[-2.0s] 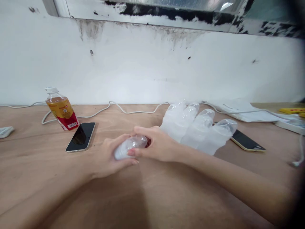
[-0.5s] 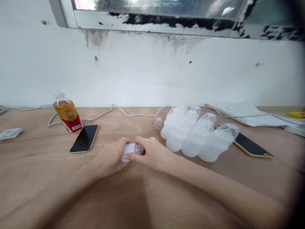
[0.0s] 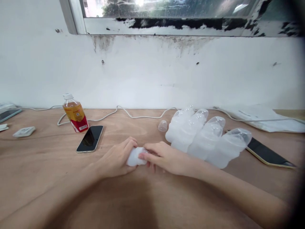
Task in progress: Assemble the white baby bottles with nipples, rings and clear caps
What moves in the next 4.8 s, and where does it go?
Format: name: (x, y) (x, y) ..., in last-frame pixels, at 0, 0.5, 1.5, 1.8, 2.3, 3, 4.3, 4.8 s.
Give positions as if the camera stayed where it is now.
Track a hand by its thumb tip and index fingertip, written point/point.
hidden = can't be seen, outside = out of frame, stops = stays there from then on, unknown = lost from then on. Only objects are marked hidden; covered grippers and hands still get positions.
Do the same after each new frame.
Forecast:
white baby bottle body: (132, 158) (111, 123) (107, 121) stops
white baby bottle body: (181, 139) (181, 139) (181, 139) (181, 139) (181, 139) (182, 145) (130, 145) (131, 145)
clear dome cap: (197, 119) (197, 119) (197, 119) (197, 119) (197, 119) (187, 124) (157, 104) hidden
translucent screw ring: (142, 155) (146, 147) (136, 147) (131, 131) (132, 129) (132, 128) hidden hidden
clear silicone nipple: (147, 153) (148, 146) (144, 139) (141, 130) stops
left hand: (135, 163)/(137, 151) (118, 125)/(114, 117) (138, 151)/(137, 143) (131, 134)/(131, 128) (131, 131)/(131, 124) (134, 129)/(133, 121) (142, 130)/(139, 121) (143, 131)/(140, 126)
right hand: (143, 154)/(141, 155) (150, 152)/(142, 140) (145, 138)/(143, 139) (143, 130)/(142, 124) (141, 130)/(140, 122) (184, 133)/(183, 128) (155, 106)/(156, 100) unknown

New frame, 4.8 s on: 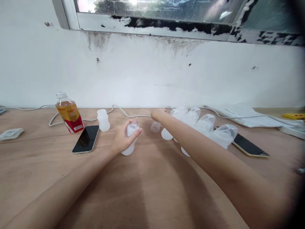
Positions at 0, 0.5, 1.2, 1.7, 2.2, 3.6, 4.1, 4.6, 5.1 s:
white baby bottle body: (129, 144) (128, 144) (139, 139) (132, 149) (125, 147) (115, 121) stops
translucent screw ring: (133, 129) (132, 129) (142, 131) (146, 138) (142, 136) (141, 147) (139, 143) (132, 129) (133, 126)
clear silicone nipple: (135, 124) (134, 123) (143, 126) (147, 134) (147, 134) (143, 144) (141, 141) (143, 127) (138, 125)
left hand: (141, 129)/(138, 125) (140, 129)/(137, 125) (150, 143)/(143, 122) (149, 149)/(149, 133) (143, 152)/(144, 135) (120, 120)/(118, 107) (143, 149)/(146, 144) (137, 131)/(134, 128) (135, 128)/(134, 124)

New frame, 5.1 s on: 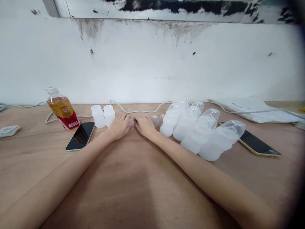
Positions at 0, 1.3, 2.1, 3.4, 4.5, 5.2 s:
white baby bottle body: (168, 125) (168, 125) (167, 127) (121, 143) (124, 146) (129, 139)
clear dome cap: (173, 109) (173, 109) (169, 110) (164, 130) hidden hidden
clear silicone nipple: (135, 122) (138, 124) (145, 124) stops
translucent screw ring: hidden hidden hidden (126, 129) (131, 135) (131, 135)
clear silicone nipple: hidden hidden hidden (129, 123) (136, 130) (136, 130)
left hand: (132, 125)/(131, 120) (136, 130)/(139, 121) (136, 138)/(141, 127) (135, 130)/(132, 120) (143, 147)/(136, 119) (143, 147)/(135, 120)
right hand: (136, 123)/(135, 121) (141, 122)/(137, 117) (169, 117)/(168, 110) (166, 128)/(160, 127) (135, 140)/(129, 130) (132, 137)/(128, 129)

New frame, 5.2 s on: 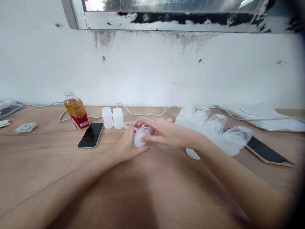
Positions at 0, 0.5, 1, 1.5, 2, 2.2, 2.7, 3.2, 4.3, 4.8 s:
white baby bottle body: (138, 140) (104, 127) (107, 127) stops
white baby bottle body: (200, 141) (200, 141) (200, 141) (200, 141) (200, 141) (200, 141) (200, 141) (183, 151) (128, 148) (142, 150)
clear dome cap: (217, 123) (217, 123) (217, 123) (217, 123) (217, 123) (217, 123) (217, 123) (202, 134) (162, 134) (165, 131)
translucent screw ring: (143, 134) (149, 143) (147, 148) (145, 144) (137, 134) stops
clear silicone nipple: (147, 131) (151, 142) (149, 146) (146, 141) (146, 133) stops
translucent screw ring: hidden hidden hidden hidden hidden hidden hidden hidden (133, 135) (149, 146)
clear silicone nipple: hidden hidden hidden hidden hidden hidden hidden hidden (136, 131) (155, 144)
left hand: (151, 147)/(144, 122) (111, 128)/(102, 121) (125, 139)/(117, 122) (144, 146)/(143, 143) (135, 137)/(136, 132) (135, 137)/(136, 132) (134, 137)/(134, 134) (146, 143)/(148, 136) (145, 137)/(138, 130) (149, 155)/(146, 134)
right hand: (142, 137)/(138, 130) (150, 147)/(145, 140) (145, 147)/(148, 146) (147, 137)/(148, 141) (146, 134)/(145, 131) (146, 133)/(146, 129) (162, 131)/(165, 122) (186, 141)/(200, 135) (165, 138)/(158, 130) (143, 148)/(144, 142)

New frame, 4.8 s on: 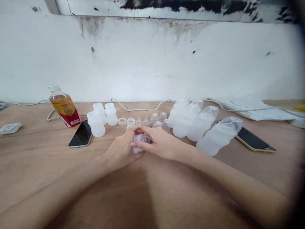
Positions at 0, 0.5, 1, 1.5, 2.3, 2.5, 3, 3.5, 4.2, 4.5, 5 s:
white baby bottle body: (135, 146) (133, 141) (134, 142) (120, 133) (119, 124) (119, 123) (117, 121) (112, 121) stops
translucent screw ring: (142, 141) (138, 135) (140, 137) (150, 127) (144, 142) (145, 142) (145, 143) (145, 141) (136, 146) (124, 137) (123, 129)
clear silicone nipple: (147, 139) (144, 132) (145, 135) (155, 125) hidden hidden hidden (147, 139) (139, 138) (146, 135) (148, 130)
left hand: (142, 150)/(139, 129) (139, 144)/(135, 126) (142, 148)/(139, 127) (130, 131)/(121, 119) (120, 129)/(121, 119) (119, 128)/(120, 118) (119, 123)/(114, 115) (114, 120)/(109, 107) (136, 148)/(133, 143) (124, 140)/(119, 138) (121, 134)/(124, 133)
right hand: (135, 143)/(137, 138) (141, 134)/(144, 136) (140, 144)/(136, 136) (154, 134)/(145, 124) (140, 147)/(135, 140) (141, 147)/(136, 139) (141, 147)/(137, 139) (145, 140)/(140, 136) (141, 139)/(140, 139) (145, 134)/(149, 131) (148, 132)/(147, 125)

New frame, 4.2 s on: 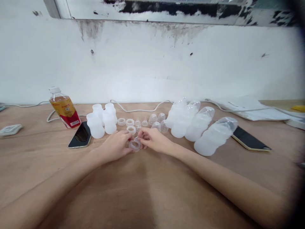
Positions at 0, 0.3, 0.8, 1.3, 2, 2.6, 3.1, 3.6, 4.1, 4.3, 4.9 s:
white baby bottle body: (181, 125) (181, 125) (181, 125) (181, 125) (181, 125) (181, 125) (144, 154) (132, 145) (126, 150) (125, 150) (118, 143)
clear dome cap: (194, 107) (194, 107) (194, 107) (194, 107) (194, 107) (178, 122) (158, 140) (148, 137) (147, 140) (146, 141) (162, 139)
translucent screw ring: (134, 146) (123, 137) (122, 130) (121, 129) stops
clear silicone nipple: (138, 139) (145, 135) (147, 130) (144, 130) (144, 129) stops
screw ring with nipple: hidden hidden hidden hidden hidden hidden hidden hidden (140, 143) (137, 143) (121, 129)
left hand: (135, 149)/(132, 143) (123, 140)/(118, 138) (120, 135)/(124, 134) (130, 138)/(133, 130) (129, 138)/(131, 129) (129, 138)/(132, 129) (156, 158)/(151, 134) (151, 150)/(145, 136) (148, 158)/(151, 137) (144, 151)/(146, 148) (127, 128)/(127, 127)
right hand: (140, 139)/(139, 140) (144, 134)/(148, 132) (147, 133)/(146, 125) (143, 134)/(141, 126) (146, 134)/(145, 129) (177, 112)/(180, 102) (149, 143)/(154, 138) (141, 143)/(145, 136) (146, 152)/(142, 139) (146, 152)/(140, 139) (163, 140)/(161, 133)

